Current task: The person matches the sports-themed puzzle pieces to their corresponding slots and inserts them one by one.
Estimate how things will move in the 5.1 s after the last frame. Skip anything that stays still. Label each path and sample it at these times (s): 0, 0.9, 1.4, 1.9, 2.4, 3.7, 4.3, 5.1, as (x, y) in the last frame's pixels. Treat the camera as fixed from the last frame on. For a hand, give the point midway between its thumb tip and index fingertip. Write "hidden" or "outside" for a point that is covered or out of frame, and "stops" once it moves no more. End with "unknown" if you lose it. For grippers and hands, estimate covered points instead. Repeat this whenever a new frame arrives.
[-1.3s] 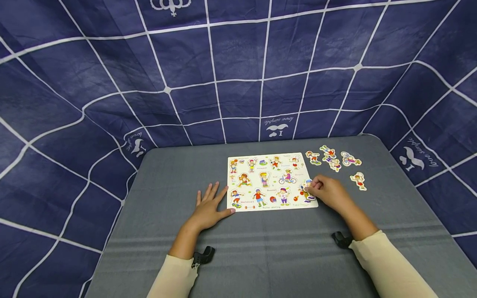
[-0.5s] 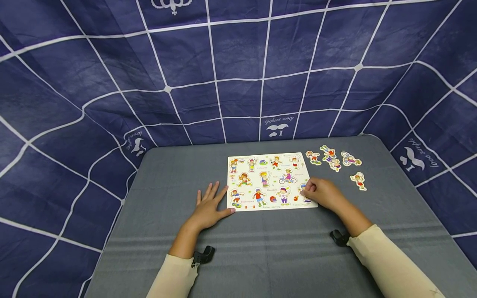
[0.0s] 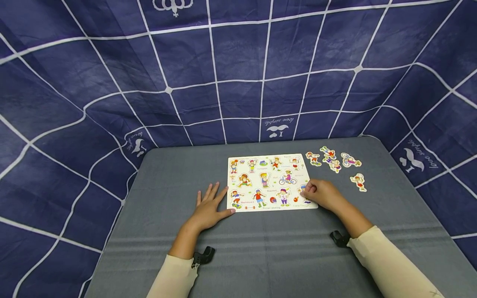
right hand: (304, 195) (315, 186) (331, 184) (352, 181) (366, 181) (360, 184) (361, 183) (353, 178)

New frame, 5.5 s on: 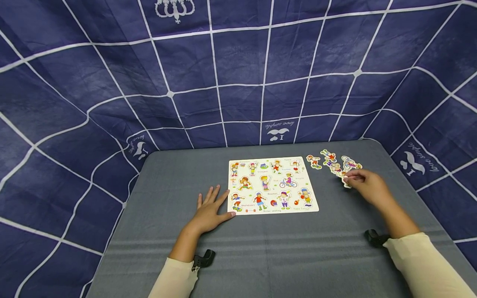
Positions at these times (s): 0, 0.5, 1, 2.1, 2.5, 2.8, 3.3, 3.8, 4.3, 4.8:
puzzle piece of child in red top: (345, 178) (335, 175) (326, 171) (305, 166) (300, 165) (298, 164) stops
right hand: (347, 179) (337, 175) (326, 171) (305, 167) (300, 165) (297, 165) (295, 165) (294, 166) (294, 166) (299, 163)

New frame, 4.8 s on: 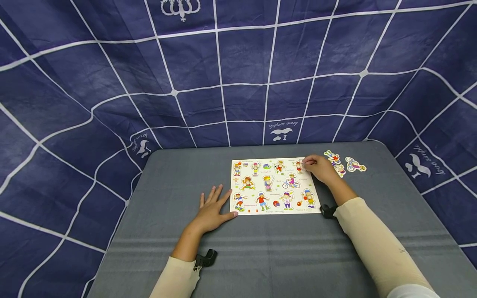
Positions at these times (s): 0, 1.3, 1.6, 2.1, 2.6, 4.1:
right hand: (303, 164) (336, 161) (340, 165) (339, 167) (338, 168) (335, 172)

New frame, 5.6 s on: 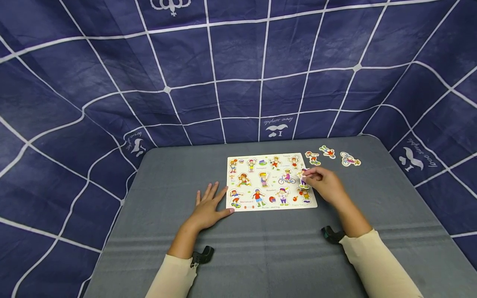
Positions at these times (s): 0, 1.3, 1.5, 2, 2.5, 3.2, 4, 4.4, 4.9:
puzzle piece of child in purple and white: (304, 178) (283, 195) stops
right hand: (303, 178) (282, 196) (281, 197) (281, 198) (281, 198) (281, 196) (284, 185) (291, 179) (305, 170)

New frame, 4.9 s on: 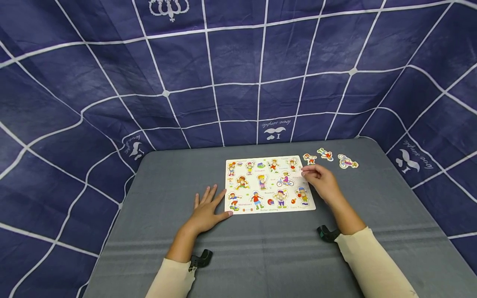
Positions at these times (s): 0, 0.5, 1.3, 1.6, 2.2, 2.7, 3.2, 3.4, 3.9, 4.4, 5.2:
skateboarder puzzle piece: (310, 160) (310, 160) (310, 160) (310, 160) (310, 160) (310, 160) (310, 160) (311, 159) (312, 160) (309, 161) (299, 168)
right hand: (303, 173) (309, 166) (314, 158) (312, 157) (310, 158) (311, 158) (312, 158) (312, 157) (312, 157) (310, 159) (299, 166)

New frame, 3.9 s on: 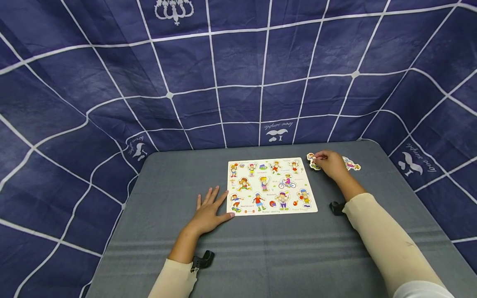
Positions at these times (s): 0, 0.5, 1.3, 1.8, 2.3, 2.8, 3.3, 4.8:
skateboarder puzzle piece: (314, 161) (311, 163) (301, 169) (290, 174) (275, 179) (262, 185) (252, 190) (236, 201)
right hand: (314, 159) (312, 161) (302, 167) (291, 172) (275, 177) (262, 183) (250, 189) (233, 202)

